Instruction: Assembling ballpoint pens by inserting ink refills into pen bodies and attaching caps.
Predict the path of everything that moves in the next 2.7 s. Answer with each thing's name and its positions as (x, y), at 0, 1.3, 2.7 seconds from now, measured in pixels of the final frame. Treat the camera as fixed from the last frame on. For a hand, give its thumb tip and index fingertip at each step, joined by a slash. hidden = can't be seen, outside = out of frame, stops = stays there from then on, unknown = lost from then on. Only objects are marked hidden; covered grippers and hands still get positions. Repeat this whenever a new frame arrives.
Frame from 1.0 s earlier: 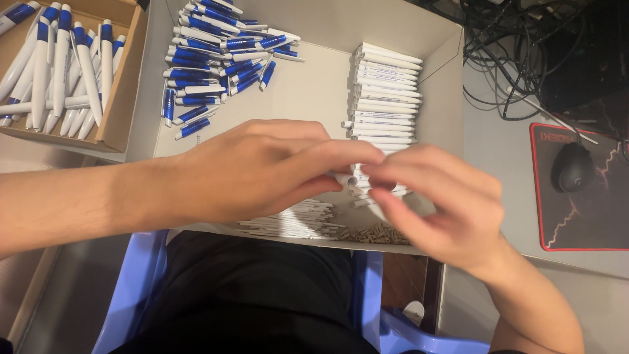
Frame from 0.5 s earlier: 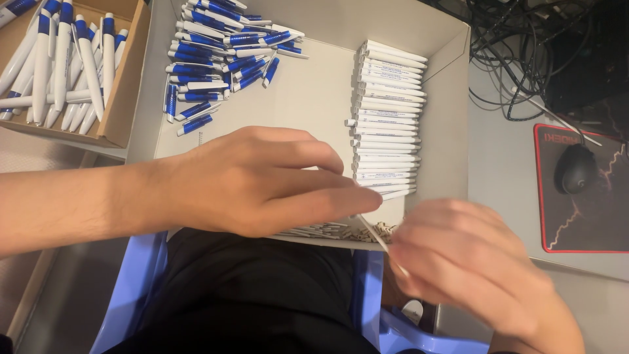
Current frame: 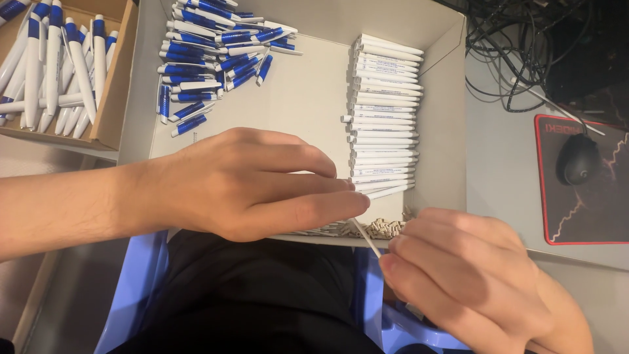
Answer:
left hand: (340, 192)/(358, 193) (333, 185)/(360, 160) (338, 184)/(359, 138)
right hand: (403, 275)/(395, 261) (383, 182)/(368, 154) (367, 152)/(363, 152)

